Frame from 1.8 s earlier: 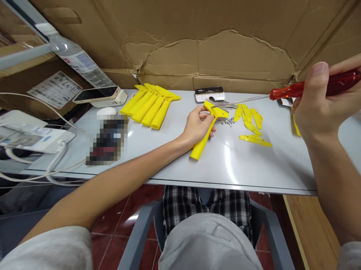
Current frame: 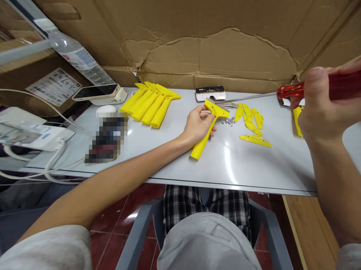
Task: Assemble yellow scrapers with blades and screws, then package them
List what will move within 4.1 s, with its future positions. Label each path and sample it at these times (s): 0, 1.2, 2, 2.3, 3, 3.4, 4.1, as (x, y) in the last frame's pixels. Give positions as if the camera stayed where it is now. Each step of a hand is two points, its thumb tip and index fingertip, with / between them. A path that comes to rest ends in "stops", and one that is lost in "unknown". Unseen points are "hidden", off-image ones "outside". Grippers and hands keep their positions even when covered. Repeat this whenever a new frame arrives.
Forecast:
red-handled screwdriver: (290, 91) (280, 95) hidden hidden (284, 93) stops
right hand: (310, 68)/(330, 70) (291, 82)/(316, 74) unknown

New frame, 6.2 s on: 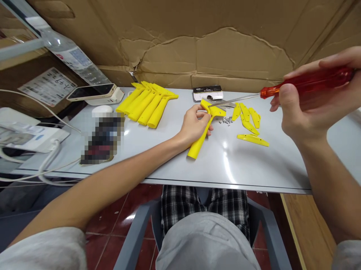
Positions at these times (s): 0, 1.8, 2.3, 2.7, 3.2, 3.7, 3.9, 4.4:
red-handled screwdriver: hidden hidden (272, 91) (272, 96) (282, 94) (280, 96) (279, 96) (281, 99)

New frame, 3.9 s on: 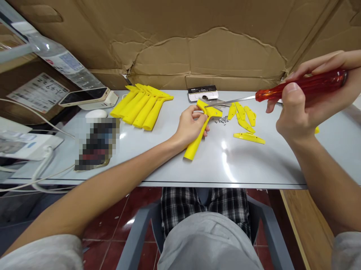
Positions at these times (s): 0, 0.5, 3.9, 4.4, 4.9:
right hand: (291, 82)/(311, 74) (297, 72)/(317, 76) (276, 83)/(302, 66) (275, 91)/(304, 66) (285, 85)/(304, 71)

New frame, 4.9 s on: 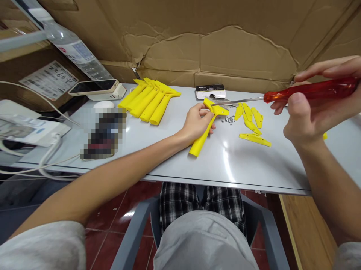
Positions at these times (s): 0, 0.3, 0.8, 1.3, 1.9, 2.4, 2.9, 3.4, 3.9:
right hand: (303, 88)/(323, 75) (285, 94)/(321, 61) (289, 92)/(320, 67) unknown

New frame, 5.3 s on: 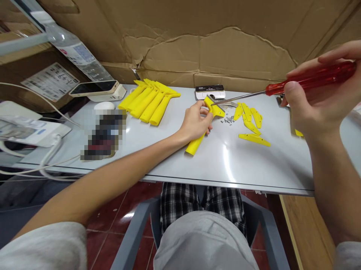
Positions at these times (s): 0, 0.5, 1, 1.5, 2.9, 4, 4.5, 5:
red-handled screwdriver: (278, 88) (276, 90) (275, 92) (274, 92) (266, 94) (258, 106) stops
yellow scraper: (204, 127) (203, 126) (203, 126) (203, 126) (206, 119) (209, 117) (223, 123) (223, 122)
left hand: (213, 115)/(211, 110) (213, 114)/(210, 109) (213, 113)/(209, 109) (212, 113)/(209, 109) (216, 106)/(217, 101) (220, 108)/(210, 99) (228, 117)/(218, 107) (227, 115)/(214, 109)
right hand: (286, 90)/(315, 53) (284, 88)/(306, 68) (279, 89)/(307, 63) (277, 92)/(306, 64) (263, 95)/(279, 96) (254, 100)/(258, 100) (215, 130)/(217, 126) (215, 133)/(219, 124)

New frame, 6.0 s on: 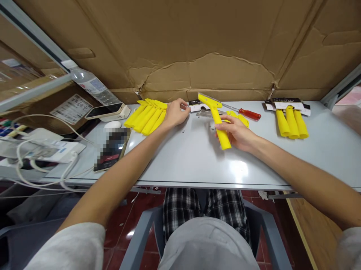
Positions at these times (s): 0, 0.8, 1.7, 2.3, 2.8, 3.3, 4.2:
yellow scraper: (217, 120) (220, 124) (235, 109) (247, 98) (232, 110) (241, 106) (228, 112)
black and white packaging card: (197, 105) hidden (191, 89) (217, 104) (207, 123) (213, 116) (217, 130)

